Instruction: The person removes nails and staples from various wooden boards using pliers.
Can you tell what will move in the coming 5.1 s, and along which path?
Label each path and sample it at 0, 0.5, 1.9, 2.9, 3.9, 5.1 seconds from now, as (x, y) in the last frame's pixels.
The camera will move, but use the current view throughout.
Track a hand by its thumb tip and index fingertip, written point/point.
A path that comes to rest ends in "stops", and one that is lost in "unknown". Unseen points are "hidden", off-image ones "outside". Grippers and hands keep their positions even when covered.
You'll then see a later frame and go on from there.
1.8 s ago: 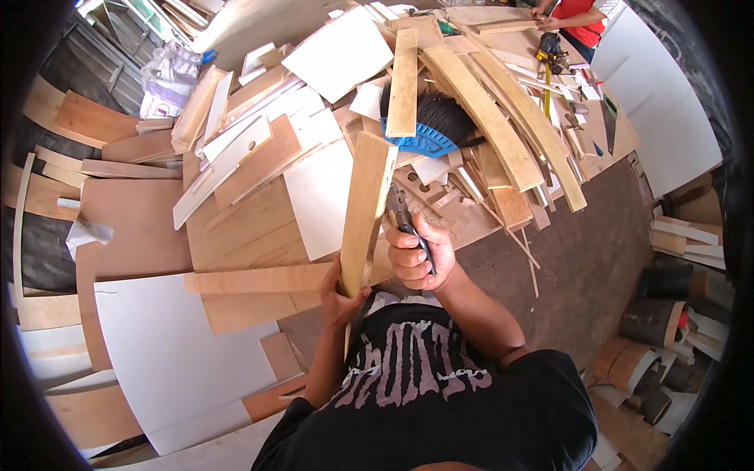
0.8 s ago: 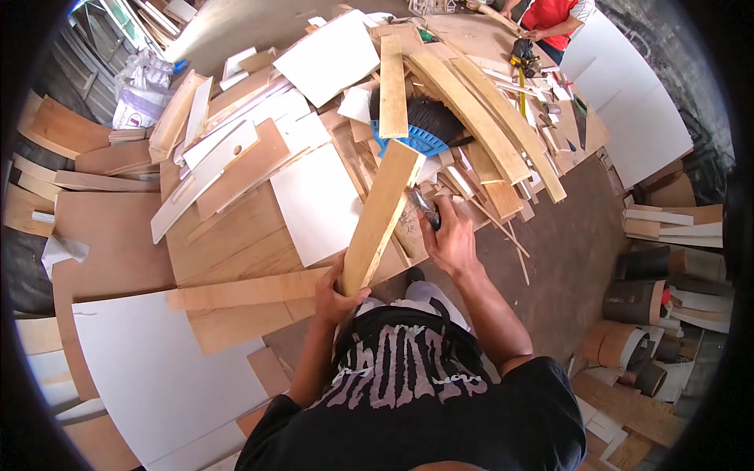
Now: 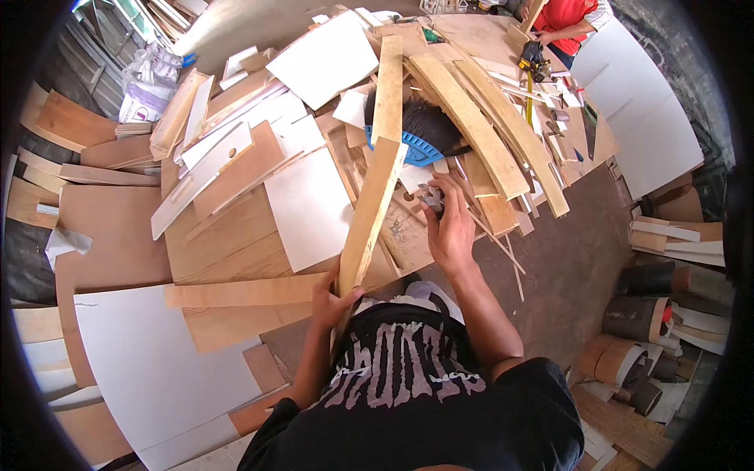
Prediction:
long light wooden board: (362, 239) (392, 232) (356, 258) (332, 263) (369, 243) (367, 254)
black-handled pliers: (432, 200) (445, 180) (395, 229) (417, 237) (433, 208) (442, 221)
left hand: (364, 291)/(344, 253) (398, 285)/(374, 252) (350, 305)/(335, 279) (329, 303)/(322, 282) (377, 284)/(363, 267) (383, 302)/(340, 279)
right hand: (426, 206)/(438, 182) (453, 185)/(457, 171) (378, 238)/(399, 254) (410, 234)/(408, 234) (430, 220)/(422, 207) (453, 239)/(435, 232)

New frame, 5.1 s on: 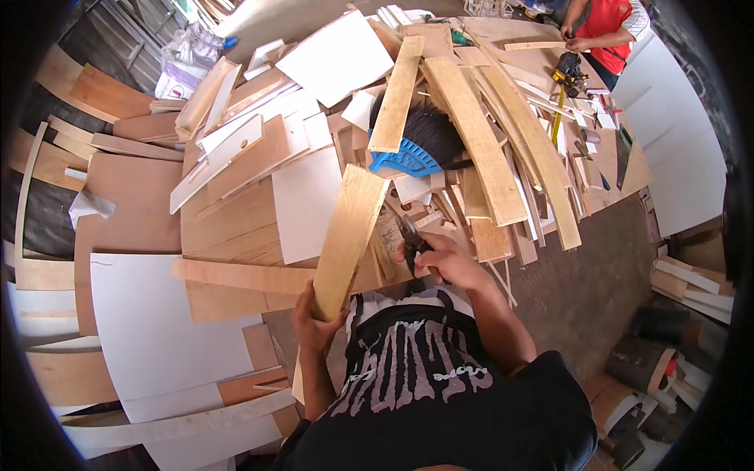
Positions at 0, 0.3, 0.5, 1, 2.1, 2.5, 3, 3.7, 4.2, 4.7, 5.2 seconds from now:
long light wooden board: (341, 261) (343, 260) (342, 260) (343, 262) (346, 271) (338, 275) (338, 272) (349, 263) (346, 259) (334, 259) (317, 252)
black-handled pliers: (412, 241) (410, 251) (411, 261) (417, 266) (412, 231) (405, 230) (405, 229) (416, 240) (401, 244) (375, 247) (337, 243)
left hand: (347, 310)/(310, 280) (351, 310)/(315, 280) (351, 310)/(316, 281) (352, 309)/(317, 282) (354, 317)/(316, 288) (345, 321)/(307, 294) (346, 315)/(307, 289) (359, 308)/(319, 280) (359, 303)/(317, 277) (345, 306)/(309, 276) (322, 303)/(295, 265)
right hand: (419, 263)/(405, 252) (415, 244)/(395, 238) (410, 250)/(395, 246) (428, 271)/(402, 258) (416, 244)/(429, 227) (406, 243)/(423, 230) (403, 242)/(420, 233) (409, 240)/(417, 258) (414, 237)/(413, 261) (392, 238)/(389, 262) (358, 246)/(356, 265)

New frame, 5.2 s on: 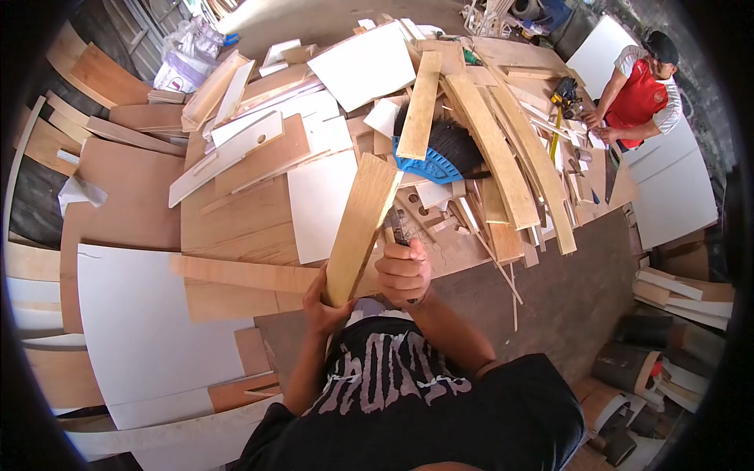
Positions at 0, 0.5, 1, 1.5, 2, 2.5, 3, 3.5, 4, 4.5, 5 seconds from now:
long light wooden board: (351, 250) (345, 248) (350, 242) (357, 230) (363, 220) (357, 217) (343, 226) (334, 237) (322, 251) (349, 270) (344, 266)
black-handled pliers: (399, 235) (398, 229) (420, 219) (424, 190) (422, 169) (416, 152) (399, 165) (393, 194) (414, 223) (425, 244) (422, 246)
left hand: (355, 300)/(327, 261) (344, 295)/(318, 255) (347, 294)/(321, 250) (353, 286)/(328, 240) (361, 277)/(336, 233) (362, 263)/(333, 232) (347, 267)/(324, 237) (336, 275)/(313, 244) (322, 287)/(305, 261) (357, 305)/(332, 282) (354, 301)/(330, 279)
right hand: (421, 238)/(417, 256) (383, 240)/(392, 234) (405, 222)/(419, 213) (421, 191)/(430, 174) (429, 184)/(429, 158) (430, 160)/(426, 147) (395, 172)/(408, 164) (377, 196)/(390, 209) (403, 231)/(408, 240) (427, 258)/(431, 247) (421, 255)/(426, 250)

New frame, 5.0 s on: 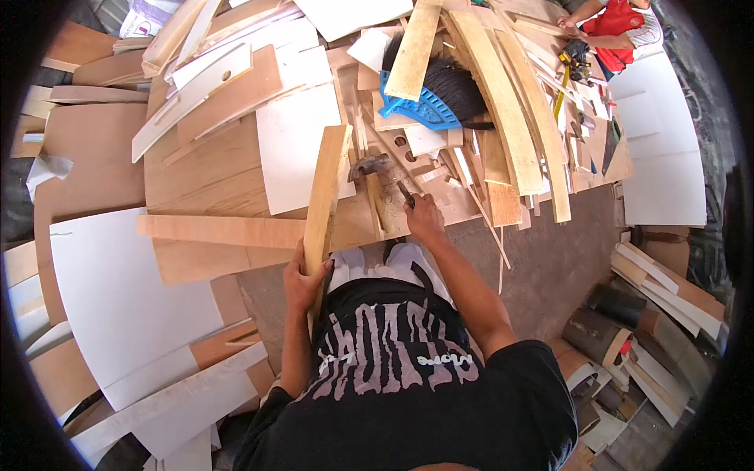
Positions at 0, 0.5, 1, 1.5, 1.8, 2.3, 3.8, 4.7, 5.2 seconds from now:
long light wooden board: (319, 221) (320, 221) (316, 217) (300, 217) (292, 215) (284, 212) (278, 237) (331, 226) (357, 219)
black-handled pliers: (408, 197) (410, 198) (402, 201) (380, 193) (364, 185) (352, 182) (362, 208) (417, 218) (447, 210)
left hand: (330, 263)/(303, 236) (322, 260)/(301, 228) (300, 265)/(295, 227) (292, 270)/(271, 221) (286, 267)/(259, 220) (282, 264)/(249, 221) (278, 279)/(246, 245) (338, 276)/(298, 239) (373, 271)/(330, 235)
right hand: (406, 207)/(412, 202) (407, 208)/(419, 207) (389, 212)/(395, 202) (368, 200)/(383, 190) (356, 194)/(374, 184) (346, 194)/(363, 183) (363, 225)/(382, 217) (414, 212)/(410, 234) (461, 194)/(456, 223)

